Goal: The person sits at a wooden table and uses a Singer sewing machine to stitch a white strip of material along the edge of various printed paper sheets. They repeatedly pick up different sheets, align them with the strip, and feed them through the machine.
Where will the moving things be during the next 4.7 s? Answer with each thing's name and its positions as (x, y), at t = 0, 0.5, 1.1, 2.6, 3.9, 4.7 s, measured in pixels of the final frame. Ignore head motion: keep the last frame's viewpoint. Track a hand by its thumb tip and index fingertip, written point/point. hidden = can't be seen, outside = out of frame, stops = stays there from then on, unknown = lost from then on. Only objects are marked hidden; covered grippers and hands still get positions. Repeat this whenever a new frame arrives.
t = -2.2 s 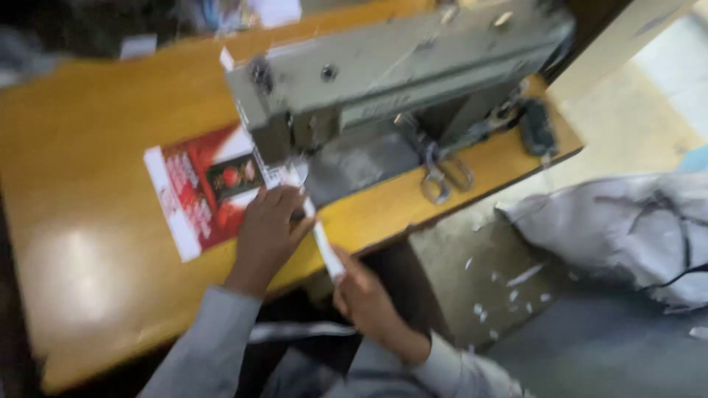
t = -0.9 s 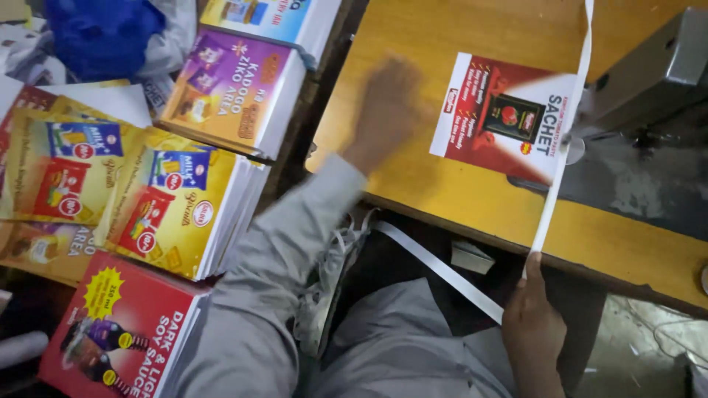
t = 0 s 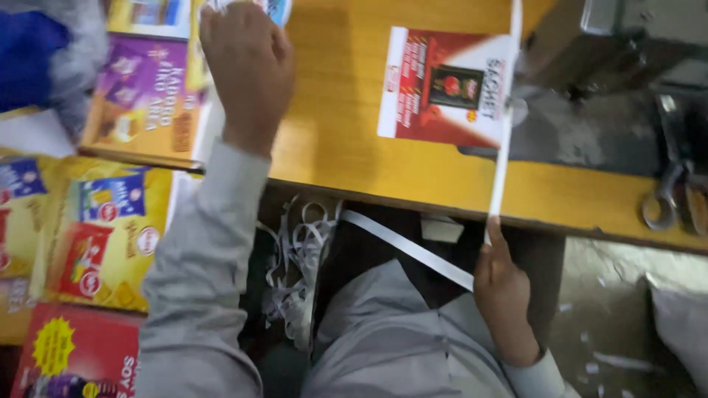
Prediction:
white fabric strip: (500, 177) (504, 198) (504, 195) (502, 191) (504, 160) (504, 183)
blue and yellow Zesta sheet: (257, 9) (447, 186) (445, 202) (438, 201) (447, 161) (451, 161)
left hand: (277, 33)/(268, 37) (505, 271)/(483, 252) (488, 203)/(490, 181) (505, 199)/(497, 171) (509, 158)/(505, 130) (502, 146)/(497, 140)
right hand: (486, 253)/(494, 224) (505, 243)/(501, 214) (503, 251)/(503, 221) (488, 253)/(496, 227) (498, 212)/(503, 186) (499, 228)/(504, 202)

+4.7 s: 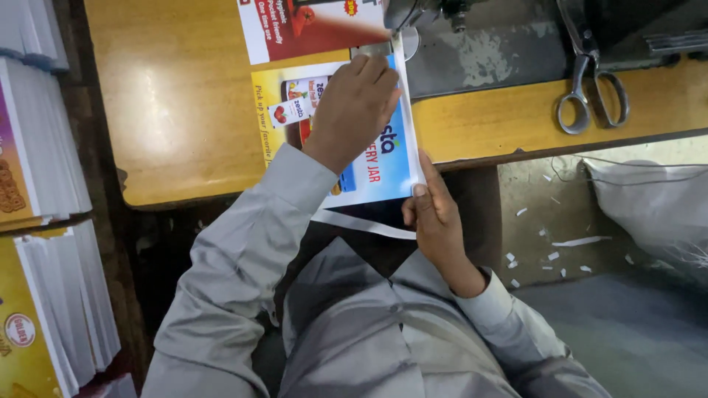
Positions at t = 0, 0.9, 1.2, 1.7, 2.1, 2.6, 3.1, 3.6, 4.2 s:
white fabric strip: (412, 133) (407, 119) (406, 112) (412, 137) (411, 131) (410, 122) (406, 88) (404, 67) (407, 104)
blue and yellow Zesta sheet: (332, 135) (329, 128) (324, 118) (327, 109) (329, 107) (326, 77) (318, 32) (315, 1) (314, 0)
left hand: (399, 90)/(390, 86) (419, 138)/(407, 95) (411, 126)/(399, 87) (411, 116)/(402, 85) (418, 147)/(412, 113) (416, 135)/(413, 109) (397, 111)/(407, 97) (393, 87)/(402, 66) (402, 87)/(400, 79)
right hand: (419, 185)/(420, 152) (415, 185)/(406, 151) (412, 183)/(413, 150) (416, 197)/(418, 162) (423, 204)/(416, 169) (421, 176)/(410, 145) (417, 131)/(408, 110) (410, 98)/(403, 80) (419, 145)/(411, 119)

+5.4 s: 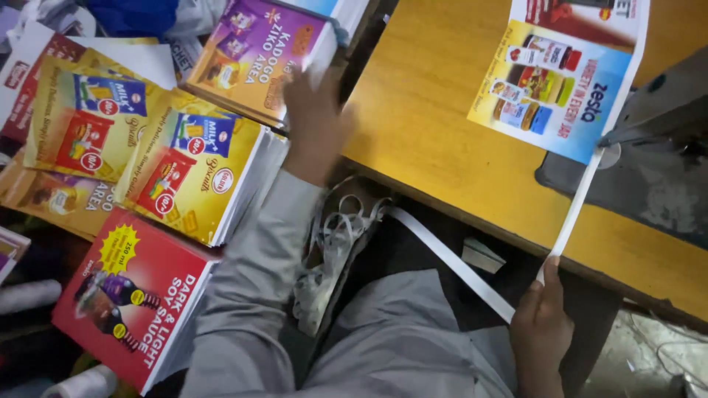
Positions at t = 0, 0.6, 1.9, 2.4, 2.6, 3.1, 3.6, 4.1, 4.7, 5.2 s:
white fabric strip: (572, 216) (572, 212) (575, 217) (576, 232) (574, 230) (572, 232) (573, 234) (574, 228) (573, 224) (579, 217)
purple and orange Kadogo sheet: (254, 61) (255, 50) (262, 43) (483, 205) (482, 206) (481, 200) (481, 201) (479, 201) (484, 183) (492, 170)
left hand: (349, 109)/(338, 68) (280, 84)/(279, 80) (311, 65)/(325, 69) (569, 309)/(553, 275) (556, 277)/(568, 251) (574, 227)/(583, 205) (572, 221)/(603, 201) (579, 241)/(583, 204) (585, 218)/(584, 187) (593, 203)/(590, 178)
right hand: (537, 284)/(553, 258) (535, 284)/(551, 258) (538, 289)/(554, 262) (560, 289)/(563, 260) (564, 291)/(566, 261) (550, 289)/(562, 260) (548, 288)/(561, 260) (550, 283)/(561, 254) (562, 264)/(571, 235) (558, 265)/(571, 239)

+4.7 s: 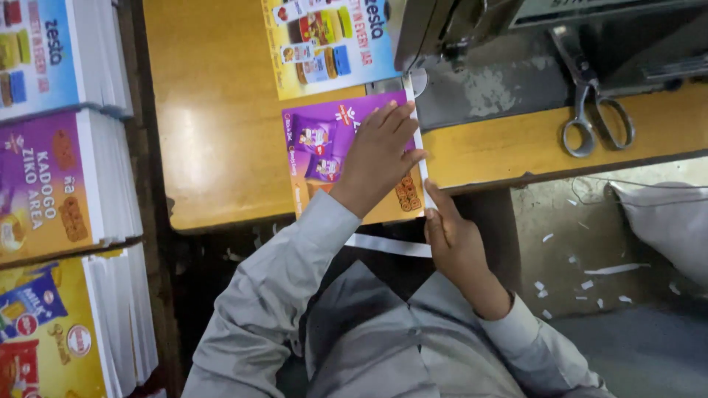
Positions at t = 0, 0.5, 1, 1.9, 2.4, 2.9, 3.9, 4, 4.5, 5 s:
white fabric strip: (423, 164) (424, 154) (420, 149) (420, 157) (419, 148) (418, 133) (410, 98) (410, 99) (410, 93) (423, 166)
purple and orange Kadogo sheet: (352, 158) (350, 142) (348, 135) (349, 130) (347, 133) (346, 114) (334, 63) (332, 61) (333, 55) (338, 54)
left hand: (430, 150)/(415, 122) (426, 135)/(413, 113) (425, 153)/(416, 130) (430, 168)/(418, 139) (429, 181)/(420, 160) (410, 164)/(415, 155) (404, 110)/(403, 105) (405, 107)/(403, 101) (411, 124)/(418, 110) (420, 122)/(417, 107)
right hand: (430, 207)/(425, 176) (431, 208)/(429, 176) (433, 212)/(421, 179) (432, 219)/(426, 188) (440, 224)/(423, 190) (436, 197)/(425, 169) (423, 141)/(415, 124) (421, 138)/(415, 121) (424, 134)/(423, 130) (434, 211)/(434, 180)

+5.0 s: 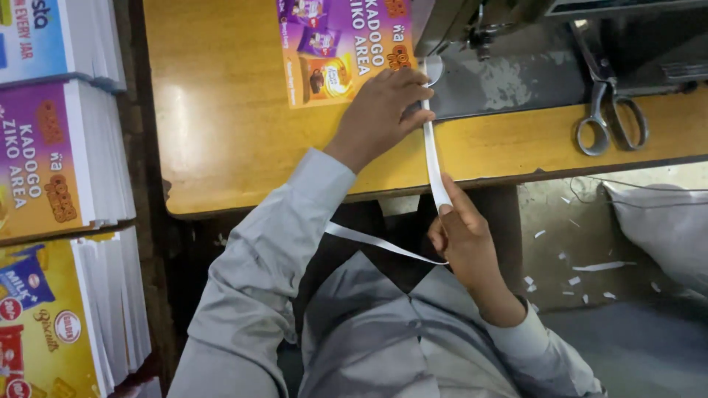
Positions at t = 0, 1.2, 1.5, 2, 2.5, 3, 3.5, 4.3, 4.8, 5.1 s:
white fabric strip: (433, 160) (438, 151) (434, 154) (428, 149) (432, 161) (432, 150) (439, 174) (438, 181) (434, 169) (434, 165)
yellow biscuit sheet: (40, 323) (40, 323) (40, 323) (31, 316) (241, 138) (356, 175) (363, 175) (362, 182) stops
left hand: (432, 115)/(429, 99) (411, 220)/(411, 189) (116, 315)/(44, 324) (53, 367)/(38, 355) (268, 190)/(259, 183) (437, 188)/(427, 186) (422, 172)/(425, 162) (420, 170)/(438, 151) (444, 186)/(432, 141) (449, 183)/(431, 139)
right hand: (444, 206)/(443, 175) (443, 226)/(443, 193) (448, 228)/(441, 198) (439, 236)/(433, 204) (443, 241)/(438, 206) (447, 239)/(438, 209) (448, 239)/(448, 204) (444, 238)/(441, 204) (440, 240)/(436, 209) (442, 238)/(436, 208)

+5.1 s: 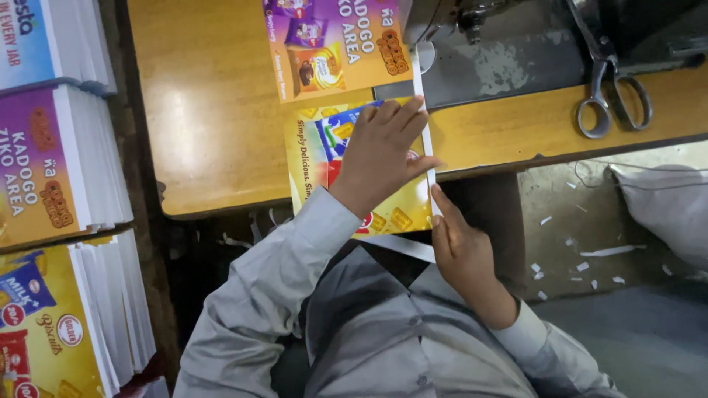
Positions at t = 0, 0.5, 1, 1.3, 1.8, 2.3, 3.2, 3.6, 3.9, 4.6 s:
white fabric strip: (428, 146) (428, 127) (427, 125) (429, 154) (426, 136) (425, 126) (424, 126) (429, 137) (427, 127) (431, 129)
yellow biscuit sheet: (357, 168) (356, 145) (354, 136) (354, 138) (352, 135) (351, 122) (348, 108) (346, 108) (350, 122) (351, 118)
left hand: (443, 163)/(424, 119) (437, 139)/(421, 96) (437, 128)/(418, 92) (433, 134)/(425, 111) (435, 148)/(423, 118) (436, 138)/(422, 106) (434, 137)/(427, 110) (429, 157)/(426, 120) (426, 167)/(424, 140) (432, 163)/(427, 145)
right hand: (438, 220)/(431, 189) (436, 195)/(431, 163) (435, 189)/(432, 158) (435, 201)/(437, 167) (435, 214)/(429, 178) (434, 199)/(429, 162) (439, 196)/(426, 162) (433, 212)/(441, 172) (437, 211)/(434, 176) (439, 212)/(433, 173)

